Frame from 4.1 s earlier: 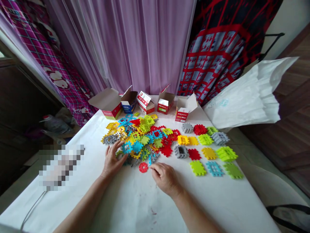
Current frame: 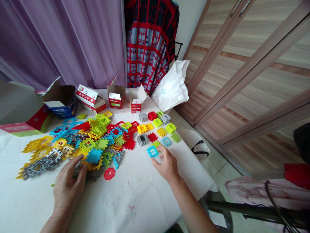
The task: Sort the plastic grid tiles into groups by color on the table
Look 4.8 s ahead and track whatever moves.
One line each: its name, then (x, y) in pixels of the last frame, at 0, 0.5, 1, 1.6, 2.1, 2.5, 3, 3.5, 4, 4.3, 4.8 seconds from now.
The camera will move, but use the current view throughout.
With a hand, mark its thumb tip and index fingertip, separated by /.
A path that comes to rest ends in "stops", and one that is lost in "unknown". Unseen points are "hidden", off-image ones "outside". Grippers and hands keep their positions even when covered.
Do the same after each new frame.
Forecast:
blue window-grid tile: (153, 151) (145, 150) stops
solid blue tile: (94, 156) (94, 156) (94, 156) (94, 156) (94, 156) (92, 161) (85, 167) (98, 168) (103, 170) (104, 171) (120, 162)
left hand: (85, 165)/(84, 157) (85, 166)/(85, 157) (85, 165)/(85, 157) (85, 168)/(87, 159) (95, 170)/(94, 163) (90, 170)/(89, 166) (78, 171)/(79, 168) (90, 174)/(91, 170) (97, 176)/(95, 173) (99, 179)/(97, 175) (88, 175)/(91, 170)
right hand: (155, 156)/(158, 146) (145, 155)/(148, 147) (146, 155)/(148, 149) (148, 156)/(147, 152) (148, 159)/(144, 159) (148, 160)/(144, 159) (147, 159)/(144, 159) (117, 176)/(119, 158) (103, 181)/(105, 162) (106, 179)/(107, 162) (121, 169)/(125, 156)

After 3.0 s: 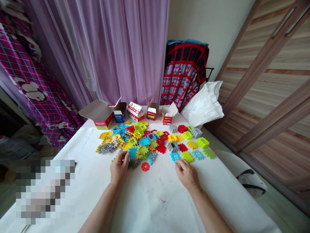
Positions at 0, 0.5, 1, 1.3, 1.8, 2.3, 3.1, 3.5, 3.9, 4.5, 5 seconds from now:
solid blue tile: (132, 153) (142, 154) (144, 157) (145, 158) (156, 155) (163, 126) stops
left hand: (129, 153)/(128, 153) (138, 154)/(136, 156) (143, 157)/(138, 159) (144, 159)/(140, 160) (137, 155)/(136, 156) (136, 157)/(134, 157) (136, 156)/(135, 157) (134, 156)/(134, 156) (144, 165)/(143, 153) stops
right hand: (178, 163)/(174, 163) (153, 166)/(156, 152) (143, 167)/(145, 152) (145, 166)/(146, 153) (156, 162)/(160, 152) (162, 129)/(166, 125) (166, 122)/(165, 123) (162, 132)/(164, 132) (151, 135)/(154, 134) (167, 152)/(160, 140) (159, 149)/(153, 142)

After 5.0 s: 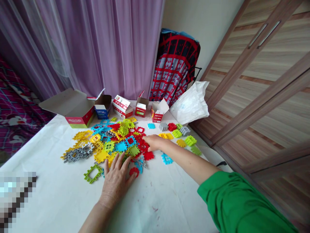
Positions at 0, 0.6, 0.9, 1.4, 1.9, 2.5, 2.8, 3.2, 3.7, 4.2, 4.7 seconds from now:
blue window-grid tile: (167, 159) (167, 159) (167, 159) (167, 159) (167, 159) (167, 159) (167, 159) (167, 159) (166, 162) (159, 148) (150, 131)
left hand: (132, 171)/(130, 158) (129, 169)/(130, 158) (128, 169)/(128, 158) (119, 162)/(118, 155) (120, 162)/(120, 156) (120, 163)/(120, 156) (120, 163)/(120, 157) (121, 163)/(120, 156) (120, 163)/(120, 157) (120, 163)/(121, 157) (118, 164)/(119, 157)
right hand: (149, 151)/(143, 142) (153, 136)/(149, 136) (161, 129)/(157, 129) (141, 160)/(137, 159) (165, 150)/(171, 139) (163, 151)/(169, 140) (164, 151)/(170, 140) (171, 149)/(173, 145) (168, 168)/(166, 168) (159, 153)/(159, 151) (152, 134)/(152, 135)

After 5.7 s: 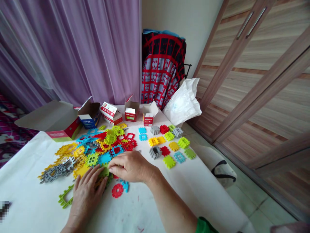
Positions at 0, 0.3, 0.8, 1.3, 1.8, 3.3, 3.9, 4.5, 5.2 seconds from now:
solid green tile: (104, 172) (104, 172) (104, 172) (104, 172) (104, 170) (113, 164) (171, 146) (178, 155) (191, 152)
left hand: (104, 178)/(104, 169) (100, 177)/(102, 168) (96, 177)/(99, 172) (99, 180)/(101, 172) (99, 178)/(102, 174) (106, 166)/(109, 172) (93, 181)/(95, 173) (96, 179)/(96, 171) (97, 179)/(98, 172)
right hand: (110, 169)/(109, 171) (118, 163)/(116, 165) (137, 153)/(134, 153) (141, 150)/(138, 150) (128, 165)/(125, 166) (118, 173)/(117, 160) (169, 153)/(175, 147) (179, 161)/(184, 156) (192, 157)/(196, 153)

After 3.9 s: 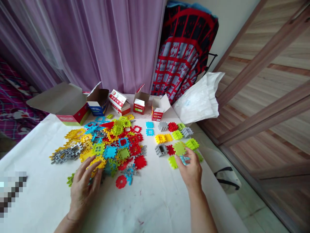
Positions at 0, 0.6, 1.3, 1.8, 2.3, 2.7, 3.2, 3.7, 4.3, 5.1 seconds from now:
solid green tile: (180, 148) (185, 157) (198, 155) stops
right hand: (177, 155)/(184, 149) (185, 163)/(191, 158) (198, 160)/(202, 156) (197, 160)/(203, 156) (197, 161)/(203, 156) (197, 161)/(204, 156) (197, 161)/(202, 158) (196, 161)/(203, 157) (199, 159)/(207, 155) (197, 160)/(201, 153)

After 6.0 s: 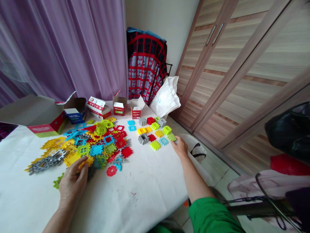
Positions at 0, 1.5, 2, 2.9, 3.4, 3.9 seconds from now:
solid green tile: (111, 148) (111, 148) (108, 151) (109, 149) (110, 149) (169, 135)
right hand: (173, 141)/(174, 137) (104, 158)/(106, 152) (106, 155)/(108, 153) (109, 155)/(110, 149) (112, 153)/(112, 147) (167, 139)/(173, 134)

